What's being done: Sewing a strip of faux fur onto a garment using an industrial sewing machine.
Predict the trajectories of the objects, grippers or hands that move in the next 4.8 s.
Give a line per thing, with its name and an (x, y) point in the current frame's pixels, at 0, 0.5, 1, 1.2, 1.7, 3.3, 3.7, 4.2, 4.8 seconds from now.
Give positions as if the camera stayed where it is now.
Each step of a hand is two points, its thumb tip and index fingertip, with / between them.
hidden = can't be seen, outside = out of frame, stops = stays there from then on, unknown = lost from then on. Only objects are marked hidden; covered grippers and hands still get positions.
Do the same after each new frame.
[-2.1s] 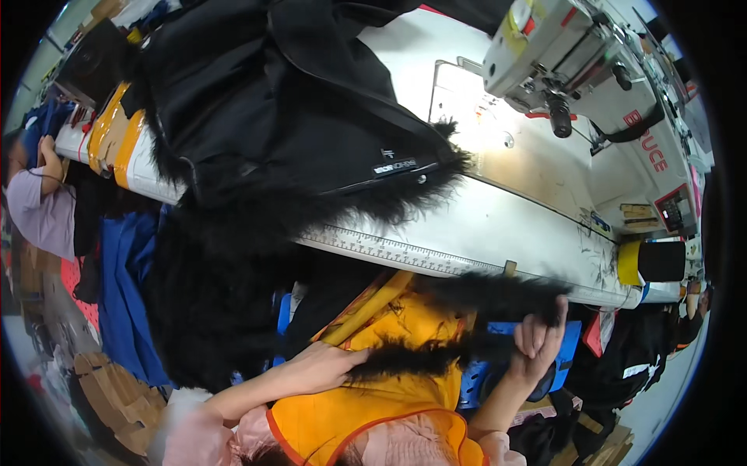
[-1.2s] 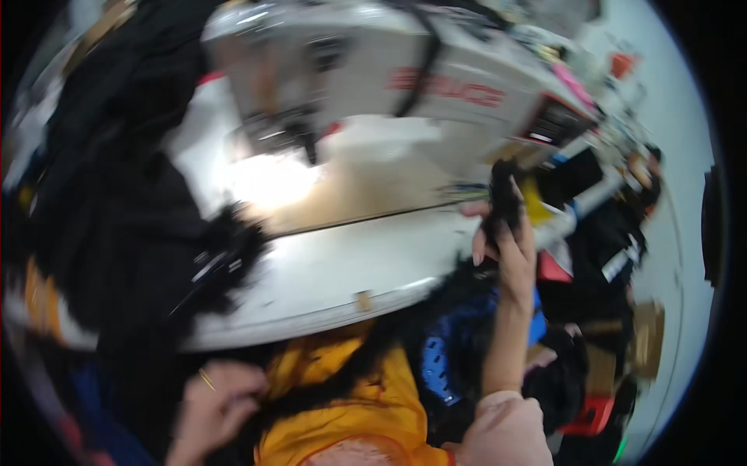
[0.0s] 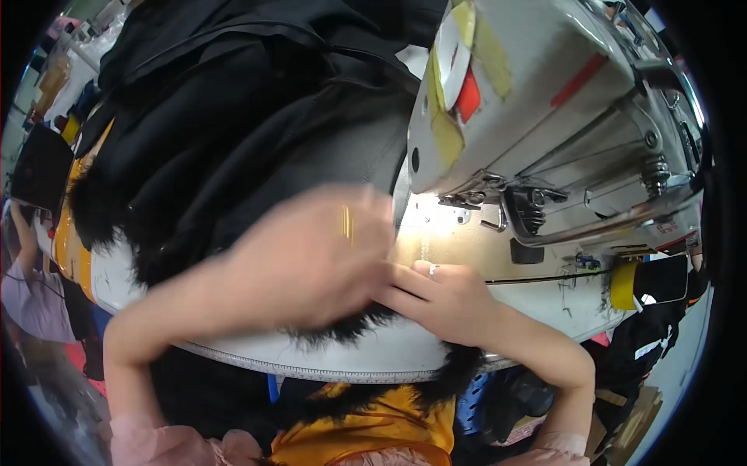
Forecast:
black fur-trimmed garment: (257, 134) (266, 149) (266, 157) (261, 162) (256, 127) (264, 124) (262, 117) (260, 114) (264, 111)
black faux fur strip: (438, 388) (440, 392) (436, 391) (438, 393) (449, 386) (457, 384) (454, 383) (458, 383) (452, 386)
left hand: (365, 258)/(375, 218) (354, 323)/(389, 267) (347, 321)/(384, 267) (355, 320)/(383, 264) (369, 293)/(395, 234) (375, 278)/(412, 218) (372, 278)/(409, 221) (370, 281)/(401, 231) (375, 266)/(401, 213)
right hand: (412, 301)/(381, 284) (429, 277)/(415, 256) (428, 282)/(420, 263) (432, 278)/(411, 259) (438, 239)/(427, 224) (462, 235)/(471, 232) (459, 235)/(466, 233) (442, 255)/(431, 218) (455, 234)/(432, 207)

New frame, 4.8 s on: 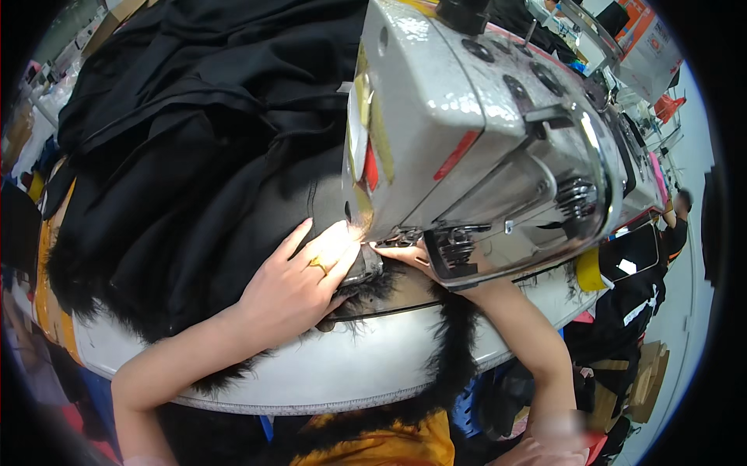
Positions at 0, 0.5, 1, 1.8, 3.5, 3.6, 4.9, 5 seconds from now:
black fur-trimmed garment: (210, 169) (210, 169) (200, 215) (198, 216) (208, 177) (206, 174) (219, 195) (220, 188)
black faux fur strip: (434, 398) (434, 396) (416, 403) (374, 393) (354, 390) (354, 392) (316, 408) (315, 405)
left hand: (334, 302)/(350, 250) (330, 288)/(354, 243) (318, 323)/(343, 295) (337, 301)/(350, 287) (322, 265)/(346, 240) (324, 263)/(349, 240) (311, 300)/(329, 286) (310, 299)/(332, 280)
right hand: (409, 258)/(382, 237) (403, 251)/(406, 235) (396, 310)/(379, 293) (382, 299)/(371, 269) (398, 264)/(384, 252) (395, 267)/(382, 254) (393, 294)/(360, 278) (394, 291)/(364, 276)

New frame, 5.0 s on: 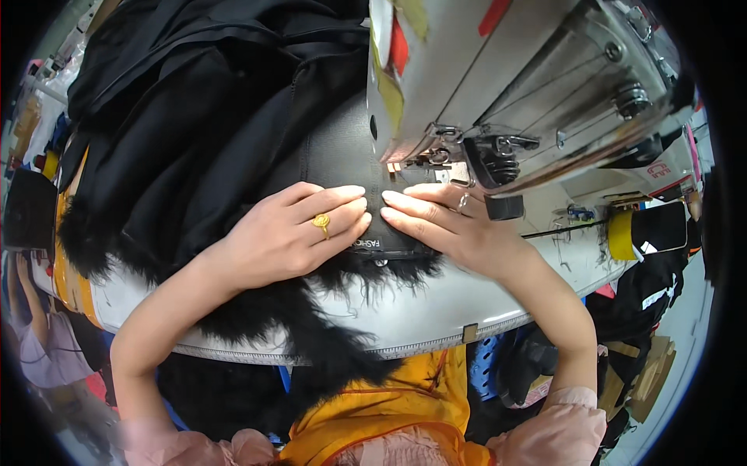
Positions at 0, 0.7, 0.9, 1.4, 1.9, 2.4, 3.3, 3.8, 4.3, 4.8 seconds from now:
black fur-trimmed garment: (236, 122) (234, 106) (234, 108) (225, 114) (232, 131) (234, 105) (231, 125) (230, 132) (223, 125) (226, 125)
black faux fur strip: (333, 355) (347, 337) (348, 340) (352, 334) (338, 366) (364, 330) (365, 349) (342, 346) (264, 346) (264, 353)
left hand: (332, 237)/(356, 216) (347, 201)/(364, 187) (344, 202)/(368, 184) (335, 194)/(364, 190) (340, 256)/(361, 240) (349, 209)/(368, 196) (351, 228)/(360, 193) (347, 245)/(359, 233) (261, 251)/(286, 227) (337, 260)/(366, 230)
right hand: (423, 232)/(391, 213) (459, 195)/(456, 198) (463, 200)/(465, 203) (449, 203)/(429, 184) (445, 237)/(411, 210) (474, 180)/(456, 165) (478, 192)/(476, 184) (468, 271)/(449, 222) (425, 250)/(397, 205) (424, 246)/(404, 206)

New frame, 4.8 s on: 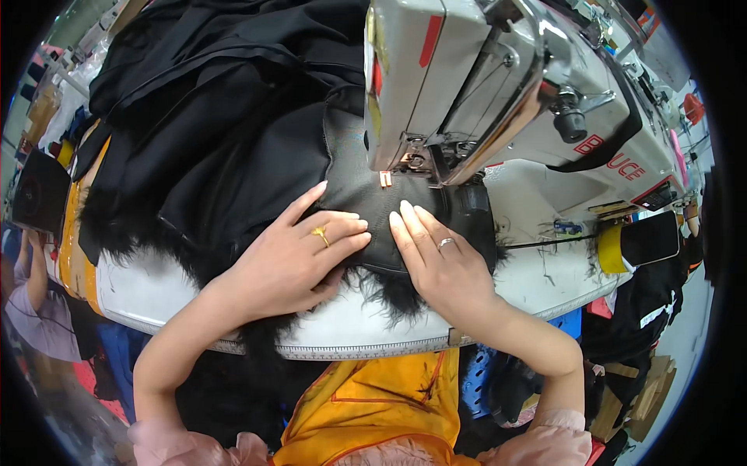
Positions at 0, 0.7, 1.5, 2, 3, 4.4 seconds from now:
black fur-trimmed garment: (245, 134) (248, 127) (251, 120) (252, 112) (251, 136) (249, 124)
black faux fur strip: (261, 344) (269, 333) (280, 327) (283, 323) (285, 331) (291, 328)
left hand: (335, 261)/(363, 235) (341, 229)/(355, 213) (353, 212)/(373, 195) (354, 212)/(369, 198) (327, 245)/(376, 207) (343, 224)/(377, 201)
right hand: (416, 255)/(398, 217) (433, 222)/(426, 200) (467, 218)/(465, 220) (464, 216)/(462, 216) (414, 251)/(410, 191) (427, 230)/(465, 225)

